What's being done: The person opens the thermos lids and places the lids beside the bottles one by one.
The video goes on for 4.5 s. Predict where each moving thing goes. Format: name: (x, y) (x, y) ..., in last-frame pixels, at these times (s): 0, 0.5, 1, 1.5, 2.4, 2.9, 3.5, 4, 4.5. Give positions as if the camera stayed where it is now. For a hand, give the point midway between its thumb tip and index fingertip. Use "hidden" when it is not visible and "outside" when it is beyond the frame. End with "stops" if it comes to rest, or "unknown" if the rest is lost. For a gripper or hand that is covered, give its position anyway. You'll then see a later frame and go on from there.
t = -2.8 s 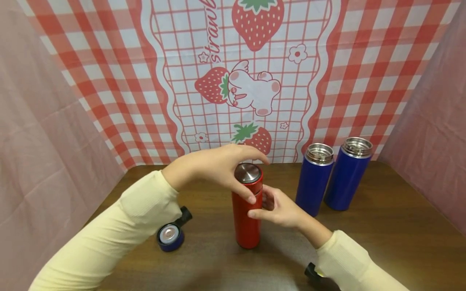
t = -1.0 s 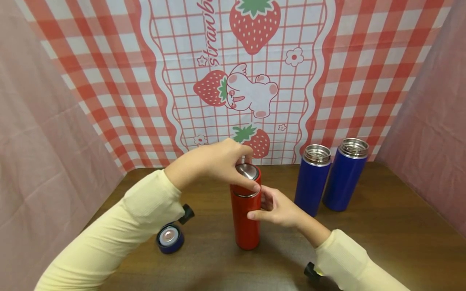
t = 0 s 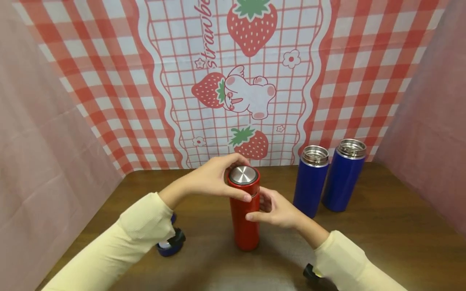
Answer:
red thermos lid with silver top: (244, 180) (244, 181) (244, 178) (231, 164) (205, 182) (205, 198) (197, 209) (195, 217) (196, 216)
red thermos bottle: (245, 220) (246, 219) (246, 218) (244, 215) (246, 215) (251, 209) (272, 185) (270, 175) (267, 173)
left hand: (254, 182) (249, 181) (247, 178) (235, 164) (209, 178) (211, 196) (204, 208) (202, 217) (203, 216)
right hand: (247, 203) (247, 203) (248, 202) (247, 204) (249, 202) (255, 198) (272, 174) (273, 164) (271, 161)

